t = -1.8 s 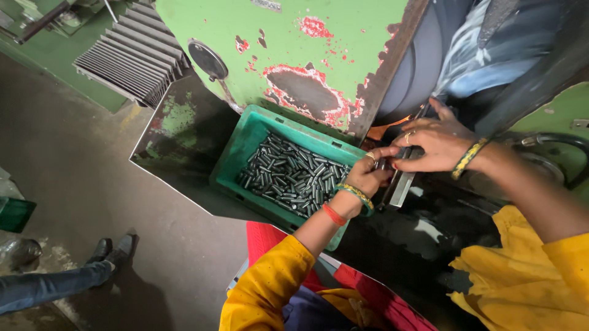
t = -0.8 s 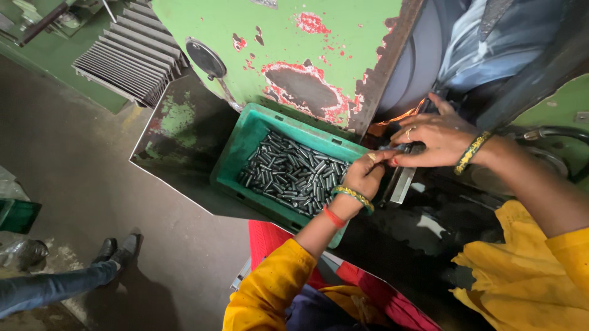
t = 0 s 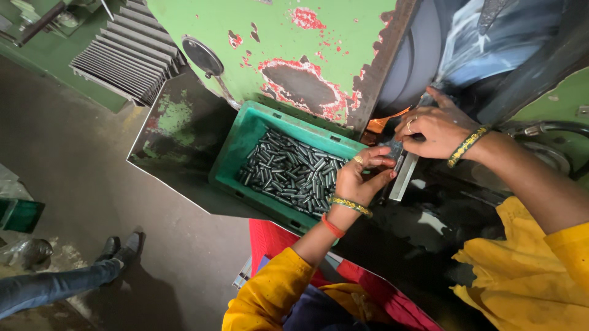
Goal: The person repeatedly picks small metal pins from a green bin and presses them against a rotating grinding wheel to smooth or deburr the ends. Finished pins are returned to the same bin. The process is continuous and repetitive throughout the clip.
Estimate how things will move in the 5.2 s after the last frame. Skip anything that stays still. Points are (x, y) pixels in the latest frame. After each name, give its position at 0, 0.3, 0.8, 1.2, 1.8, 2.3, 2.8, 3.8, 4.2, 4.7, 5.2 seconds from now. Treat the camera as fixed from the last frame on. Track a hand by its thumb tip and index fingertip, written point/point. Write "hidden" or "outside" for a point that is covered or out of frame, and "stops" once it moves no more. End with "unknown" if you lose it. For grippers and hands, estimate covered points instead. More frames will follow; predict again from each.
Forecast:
handful of small steel pins: (393, 167) (389, 151) hidden hidden hidden hidden hidden hidden hidden hidden hidden
handful of small steel pins: hidden hidden hidden hidden hidden (294, 142) (297, 160) (372, 165) (378, 151) (316, 168) (370, 161)
left hand: (392, 172)/(387, 151) (382, 143)/(388, 131) (325, 173)/(291, 151) (312, 154)/(287, 137) (308, 154)/(298, 145) (302, 143)/(297, 138) (294, 147)/(302, 155) (387, 164)/(390, 157) (396, 150)/(400, 149) (309, 152)/(316, 155) (367, 165)/(374, 154)
right hand: (407, 145)/(401, 141) (402, 162)/(403, 140) (401, 157)/(401, 139) (404, 156)/(402, 140) (408, 151)/(401, 141) (406, 148)/(403, 140) (404, 142)/(399, 134) (409, 143)/(406, 136) (404, 151)/(395, 135) (411, 151)/(405, 144) (411, 143)/(405, 139)

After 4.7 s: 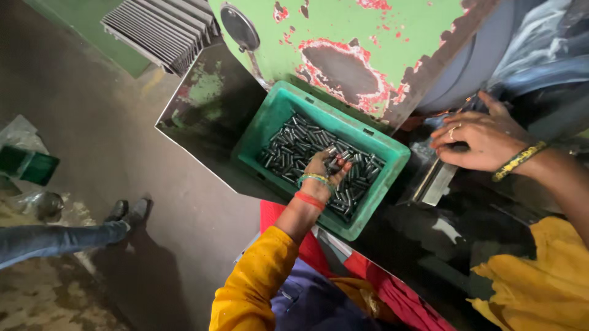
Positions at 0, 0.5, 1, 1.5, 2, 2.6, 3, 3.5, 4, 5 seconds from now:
handful of small steel pins: (337, 161) (400, 162) (416, 152) (390, 164) (407, 159) (403, 163) (361, 175) (406, 164) (409, 162) (421, 149)
left hand: (332, 143)/(339, 148) (397, 165)/(405, 155) (428, 154)/(436, 152) (391, 150)/(402, 148) (418, 160)/(420, 155) (409, 142)/(423, 142) (358, 173)/(364, 163) (410, 166)/(413, 157) (415, 146)/(428, 144) (420, 135)/(433, 144)

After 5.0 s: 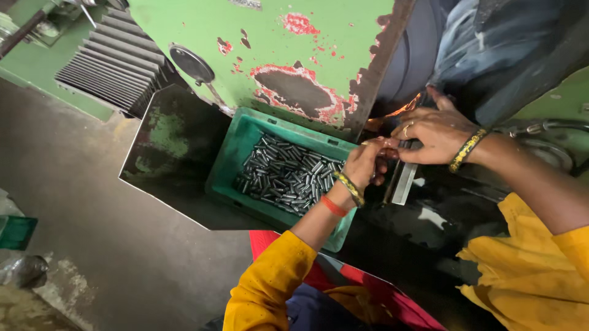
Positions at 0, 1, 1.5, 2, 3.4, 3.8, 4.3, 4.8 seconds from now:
handful of small steel pins: (384, 153) (385, 164) (380, 153) (323, 166) (372, 163) (389, 168) (394, 145) hidden
left hand: (379, 140)/(394, 146) (392, 176)/(392, 156) (396, 155)/(387, 136) (323, 167)/(323, 148) (377, 165)/(381, 158) (389, 175)/(387, 161) (382, 149)/(390, 136) (324, 205)/(311, 168)
right hand: (400, 158)/(398, 141) (403, 147)/(399, 139) (396, 166)/(393, 136) (405, 152)/(404, 141) (403, 148)/(395, 133) (408, 144)/(399, 132) (402, 164)/(395, 138) (403, 156)/(402, 143)

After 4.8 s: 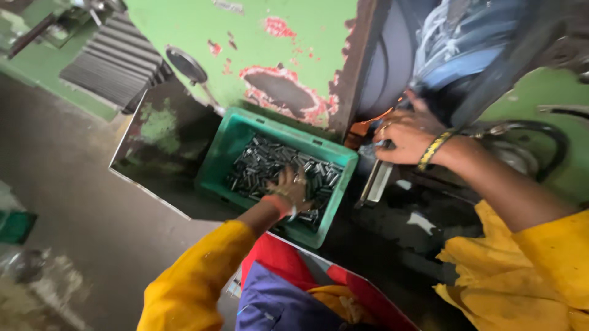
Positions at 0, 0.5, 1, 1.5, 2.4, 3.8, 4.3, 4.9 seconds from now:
handful of small steel pins: hidden hidden (304, 183) (303, 183) (331, 179) (326, 163) (346, 165) (364, 162)
left hand: (311, 204)/(299, 168) (313, 199)/(306, 169) (308, 191)/(311, 183) (306, 188)/(305, 181) (337, 166)/(339, 157) (332, 147)/(329, 146) (356, 166)/(359, 157) (382, 160)/(378, 157)
right hand: (381, 155)/(381, 143) (386, 158)/(385, 145) (386, 156)/(386, 144) (387, 158)/(384, 145) (391, 151)/(387, 142) (390, 154)/(387, 146) (390, 148)/(387, 140) (390, 141)/(380, 134)

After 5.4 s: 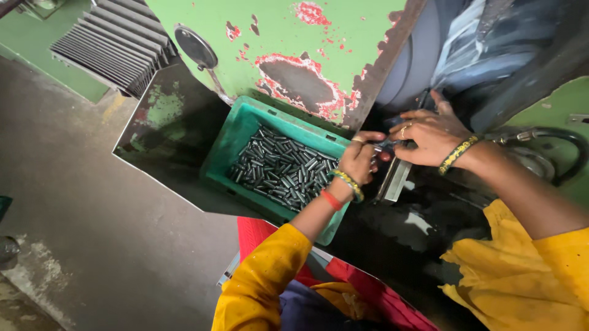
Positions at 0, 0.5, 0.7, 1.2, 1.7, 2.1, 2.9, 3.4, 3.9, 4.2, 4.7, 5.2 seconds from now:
handful of small steel pins: (380, 150) (377, 162) (373, 149) (328, 153) (320, 171) (374, 163) (362, 166) (330, 172) (344, 163) (374, 164) (381, 160) (368, 162)
left hand: (371, 147)/(380, 138) (386, 164)/(390, 159) (395, 154)/(383, 143) (325, 131)/(328, 134) (312, 165)/(320, 153) (373, 161)/(376, 158) (361, 143)/(371, 147) (328, 155)/(341, 156) (338, 153)/(350, 148) (379, 165)/(384, 156) (377, 162)/(386, 146) (372, 163)/(374, 154)

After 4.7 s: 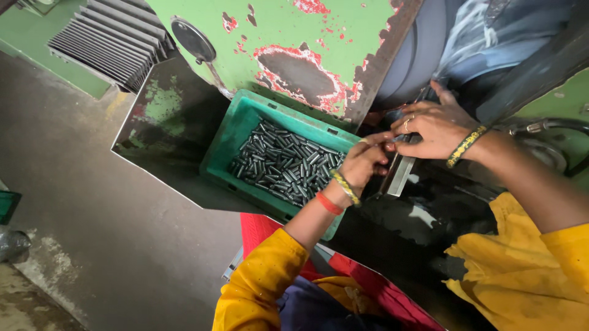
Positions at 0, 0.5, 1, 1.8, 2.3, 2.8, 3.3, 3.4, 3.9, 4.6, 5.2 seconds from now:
handful of small steel pins: (385, 151) (372, 153) (382, 152) (385, 157) (392, 144) hidden hidden hidden hidden hidden hidden
left hand: (381, 153)/(390, 137) (376, 154)/(377, 145) (377, 145)/(391, 149) (381, 164)/(384, 151) (385, 143)/(394, 139) (317, 122)/(312, 120) (293, 204)/(276, 170) (294, 205)/(278, 173) (295, 192)/(288, 167) (303, 201)/(299, 173) (307, 182)/(307, 168)
right hand: (400, 151)/(398, 135) (404, 138)/(399, 132) (400, 139)/(395, 127) (403, 139)/(399, 133) (401, 139)/(397, 127) (408, 142)/(402, 132) (405, 141)/(402, 135) stops

